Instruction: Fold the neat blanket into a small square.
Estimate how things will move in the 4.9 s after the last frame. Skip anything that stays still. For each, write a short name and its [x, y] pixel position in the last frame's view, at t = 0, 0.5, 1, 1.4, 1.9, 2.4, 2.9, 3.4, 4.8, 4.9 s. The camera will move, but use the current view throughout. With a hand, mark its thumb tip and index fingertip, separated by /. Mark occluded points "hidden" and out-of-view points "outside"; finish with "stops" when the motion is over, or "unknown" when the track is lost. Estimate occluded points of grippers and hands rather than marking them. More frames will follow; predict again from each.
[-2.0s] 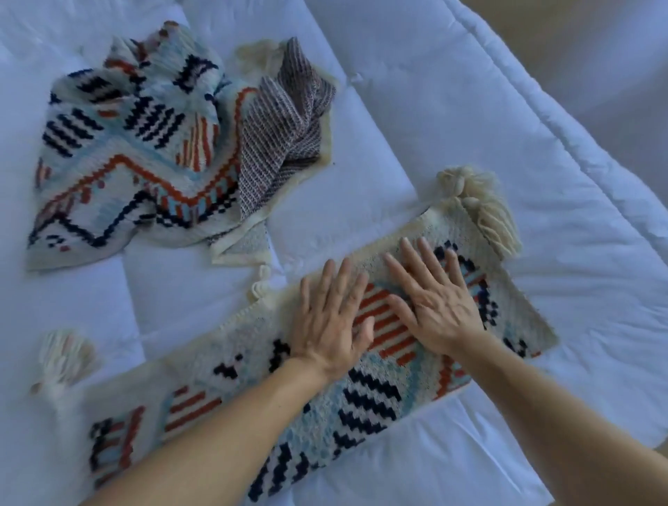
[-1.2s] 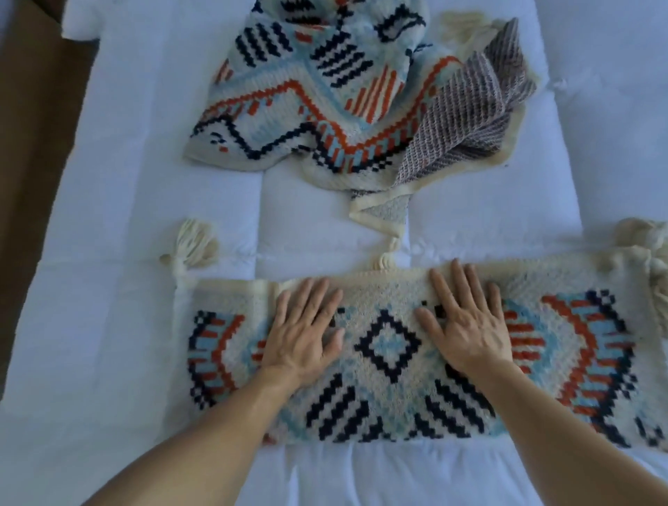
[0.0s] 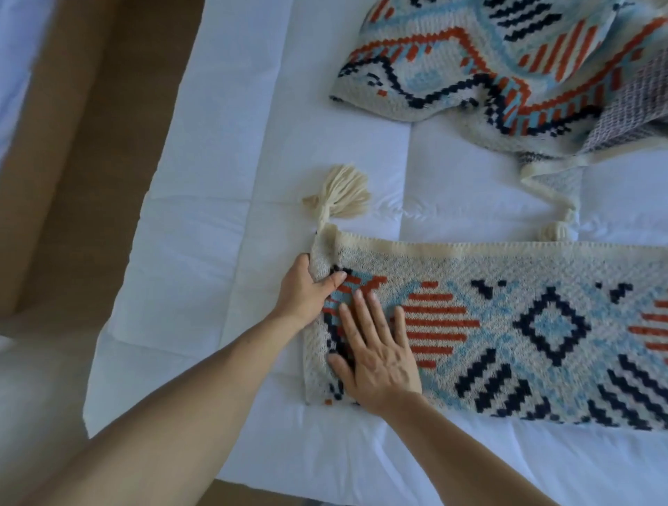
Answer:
patterned knit blanket with tassels: [527, 332] [528, 330] [618, 333] [661, 341] [654, 336] [658, 342] outside [637, 336] [645, 364] [662, 372]
left hand: [344, 270]/[322, 268] [338, 247]/[324, 232] [413, 185]/[417, 184] outside outside outside outside outside/[631, 363] outside/[594, 412] outside/[603, 413]
right hand: [331, 349]/[347, 303] [329, 384]/[319, 346] [485, 377]/[485, 365] outside outside outside outside outside outside outside

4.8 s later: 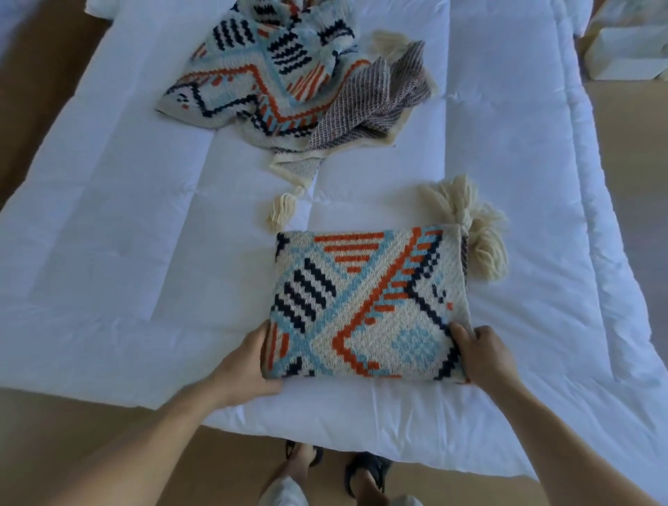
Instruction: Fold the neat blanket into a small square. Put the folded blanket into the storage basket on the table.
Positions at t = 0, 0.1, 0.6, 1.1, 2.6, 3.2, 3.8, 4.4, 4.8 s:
patterned knit blanket with tassels: [367, 305] [368, 306] [368, 309] [368, 304] [368, 306] [373, 305] [485, 247] outside hidden
left hand: [298, 383]/[281, 323] [287, 358]/[283, 322] [312, 255]/[305, 242] [300, 243]/[276, 244] [298, 270]/[297, 285] [299, 264]/[296, 268] [360, 115]/[361, 158] outside unknown
right hand: [451, 324]/[465, 344] [453, 307]/[477, 301] [392, 246]/[406, 225] [393, 240]/[425, 238] [423, 266]/[451, 282] [463, 273]/[451, 280] outside outside unknown

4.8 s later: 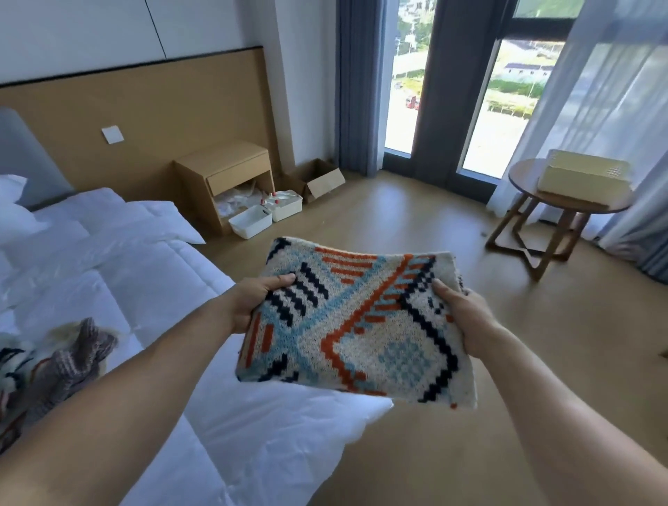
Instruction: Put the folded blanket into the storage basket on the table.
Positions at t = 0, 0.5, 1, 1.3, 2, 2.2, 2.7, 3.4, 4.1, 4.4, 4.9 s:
patterned knit blanket with tassels: [357, 321] [448, 248] [507, 190] [557, 169] [565, 123] [569, 115] [613, 110] [605, 109] [588, 122] [613, 129] [611, 137]
left hand: [297, 282]/[300, 293] [391, 228]/[382, 241] [462, 183]/[451, 194] [505, 169]/[492, 179] [526, 130]/[517, 139] [534, 122]/[524, 132] [572, 114]/[561, 124] [567, 122]/[557, 130] [554, 134]/[544, 141] [572, 148]/[563, 153] [563, 160]/[559, 163]
right hand: [426, 281]/[428, 293] [502, 237]/[501, 248] [563, 199]/[566, 210] [603, 181]/[605, 193] [609, 136]/[609, 140] [613, 131]/[612, 134] [649, 122]/[651, 130] [629, 124]/[636, 133] [593, 156]/[590, 170] [620, 159]/[622, 169] [616, 171]/[619, 174]

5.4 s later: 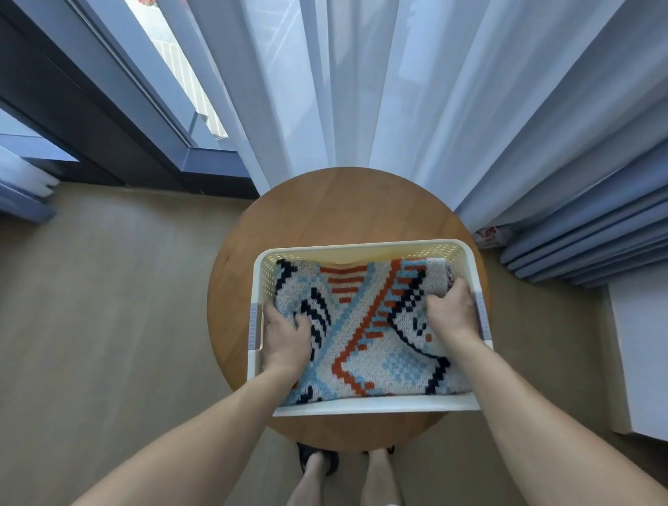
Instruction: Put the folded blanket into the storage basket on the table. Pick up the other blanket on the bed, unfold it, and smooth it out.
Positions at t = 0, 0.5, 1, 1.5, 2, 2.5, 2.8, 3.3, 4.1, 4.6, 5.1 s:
patterned knit blanket with tassels: [367, 332] [366, 326] [362, 318] [360, 319] [337, 339] [337, 339] [337, 339] hidden hidden hidden hidden
left hand: [301, 314]/[277, 299] [333, 308]/[308, 269] [332, 320]/[311, 284] [358, 376]/[350, 313] [327, 352]/[324, 313] [214, 445]/[204, 421] outside unknown
right hand: [432, 296]/[441, 282] [393, 304]/[413, 264] [389, 306]/[409, 266] [376, 364]/[393, 307] [374, 356]/[388, 301] [288, 381]/[306, 376] outside unknown

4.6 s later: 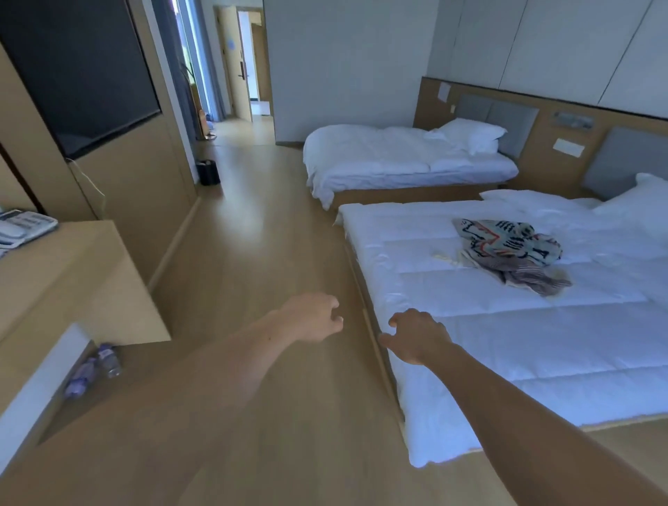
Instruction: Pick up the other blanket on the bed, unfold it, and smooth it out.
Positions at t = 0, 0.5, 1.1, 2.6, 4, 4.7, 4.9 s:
patterned knit blanket with tassels: [509, 254] [509, 254] [509, 254] [505, 247] [479, 179] [465, 195] [468, 187]
left hand: [343, 317]/[336, 301] [348, 245]/[346, 238] [352, 193]/[351, 193] [452, 238]/[458, 241] [484, 101]/[474, 104] [478, 151]/[481, 158] [489, 133]/[482, 135]
right hand: [381, 332]/[391, 323] [374, 251]/[382, 249] [373, 199]/[380, 201] [483, 258]/[490, 253] [525, 165]/[524, 173] [485, 141]/[489, 149] [491, 142]/[495, 149]

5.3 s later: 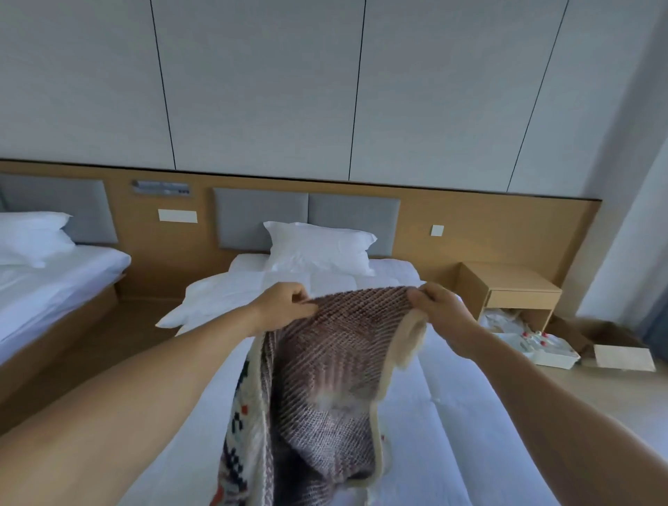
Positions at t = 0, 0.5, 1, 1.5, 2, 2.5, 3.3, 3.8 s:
patterned knit blanket with tassels: [318, 386] [331, 387] [327, 403] [327, 400] [334, 385] [366, 316] [348, 378] [352, 348]
left hand: [320, 306]/[307, 311] [282, 319]/[280, 334] [348, 289]/[347, 301] [293, 332]/[273, 340] [275, 309]/[278, 317] [339, 178]/[353, 190] [313, 325]/[293, 338] [331, 234]/[336, 247]
right hand: [408, 291]/[415, 306] [415, 253]/[413, 263] [335, 304]/[344, 314] [386, 245]/[394, 260] [422, 247]/[428, 264] [426, 209]/[438, 222] [389, 241]/[398, 263] [441, 252]/[451, 272]

